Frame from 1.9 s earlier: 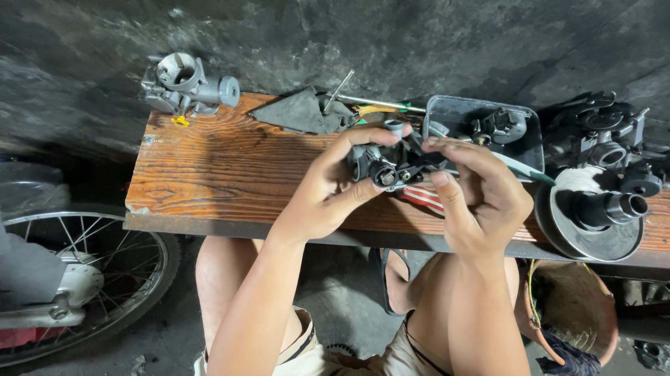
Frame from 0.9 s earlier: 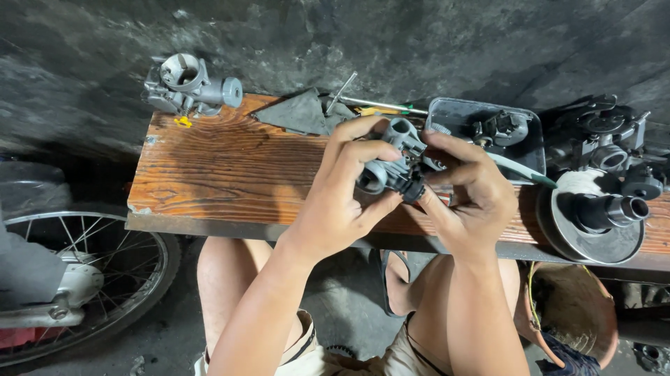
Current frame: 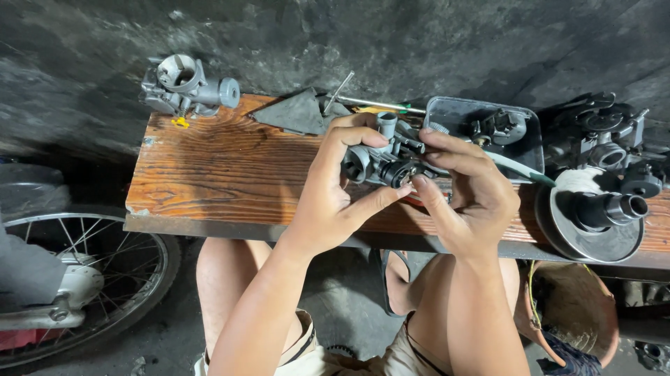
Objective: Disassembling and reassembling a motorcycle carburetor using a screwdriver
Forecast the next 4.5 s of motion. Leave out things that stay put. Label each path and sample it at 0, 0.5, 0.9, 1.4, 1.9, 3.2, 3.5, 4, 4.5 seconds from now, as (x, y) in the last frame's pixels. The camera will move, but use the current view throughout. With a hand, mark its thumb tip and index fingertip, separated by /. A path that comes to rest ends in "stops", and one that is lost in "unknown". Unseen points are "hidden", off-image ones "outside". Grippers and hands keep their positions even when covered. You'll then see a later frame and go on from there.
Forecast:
grey metal carburetor with black lever: (381, 157) (384, 163) (394, 171) (395, 171) (388, 162) (392, 159) (390, 158) (383, 154) (381, 156)
left hand: (405, 190)/(381, 145) (396, 193)/(382, 153) (404, 202)/(394, 160) (404, 202)/(393, 159) (401, 194)/(382, 151) (398, 187)/(389, 151) (398, 186)/(386, 153) (393, 182)/(380, 148) (387, 186)/(380, 147)
right hand: (416, 177)/(433, 160) (420, 182)/(440, 167) (436, 178)/(453, 163) (425, 181)/(459, 184) (415, 196)/(438, 192) (414, 189)/(426, 183) (416, 190)/(424, 181) (409, 182)/(418, 175) (406, 182)/(411, 175)

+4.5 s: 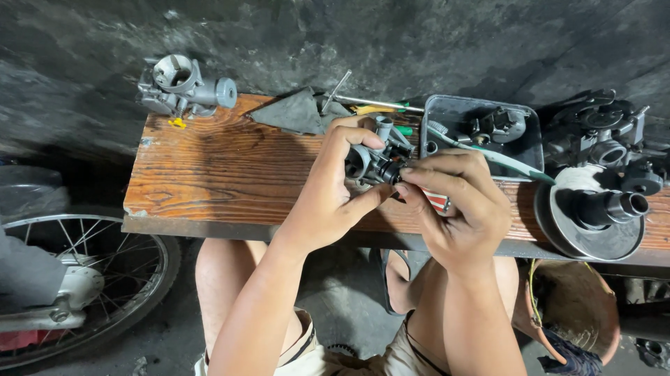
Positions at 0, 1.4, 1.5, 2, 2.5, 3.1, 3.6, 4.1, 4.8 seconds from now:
right hand: (403, 182)/(408, 174) (403, 182)/(411, 179) (404, 181)/(415, 176) (412, 186)/(422, 181) (407, 193)/(425, 185) (404, 193)/(421, 180) stops

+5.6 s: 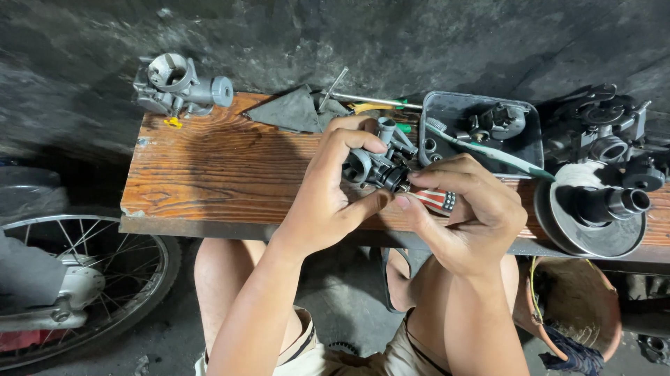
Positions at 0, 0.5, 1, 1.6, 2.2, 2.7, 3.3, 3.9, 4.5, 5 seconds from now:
grey metal carburetor with black lever: (379, 158) (379, 157) (376, 155) (378, 155) (377, 157) (368, 156) (376, 157) (365, 160) (371, 161) (384, 170)
left hand: (387, 192)/(380, 151) (389, 190)/(380, 150) (384, 189)/(378, 147) (376, 189)/(378, 148) (390, 183)/(376, 145) (393, 183)/(369, 143) (396, 185)/(372, 123) (394, 182)/(357, 140) (404, 185)/(366, 143) (390, 199)/(384, 150)
right hand: (400, 190)/(417, 180) (398, 189)/(416, 178) (395, 188)/(415, 178) (399, 189)/(403, 184) (405, 189)/(392, 178) (413, 180)/(430, 147) (412, 182)/(419, 149) (400, 188)/(405, 154) (416, 175)/(408, 158) (431, 170)/(419, 169)

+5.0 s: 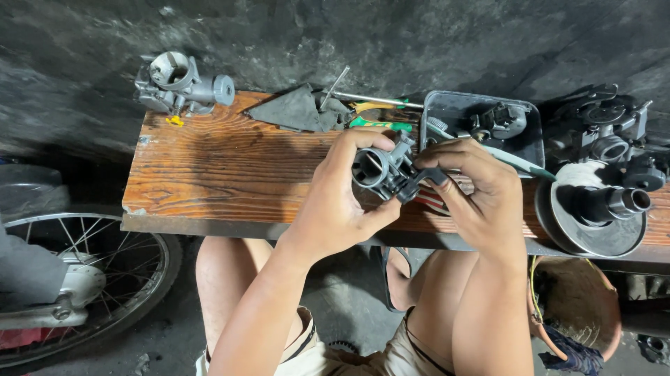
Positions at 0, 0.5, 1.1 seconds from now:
grey metal carburetor with black lever: (386, 168) (379, 157) (378, 154)
left hand: (393, 197)/(387, 148) (407, 190)/(374, 134) (407, 184)/(368, 131)
right hand: (433, 168)/(421, 168) (408, 186)/(439, 155) (416, 167)/(424, 168)

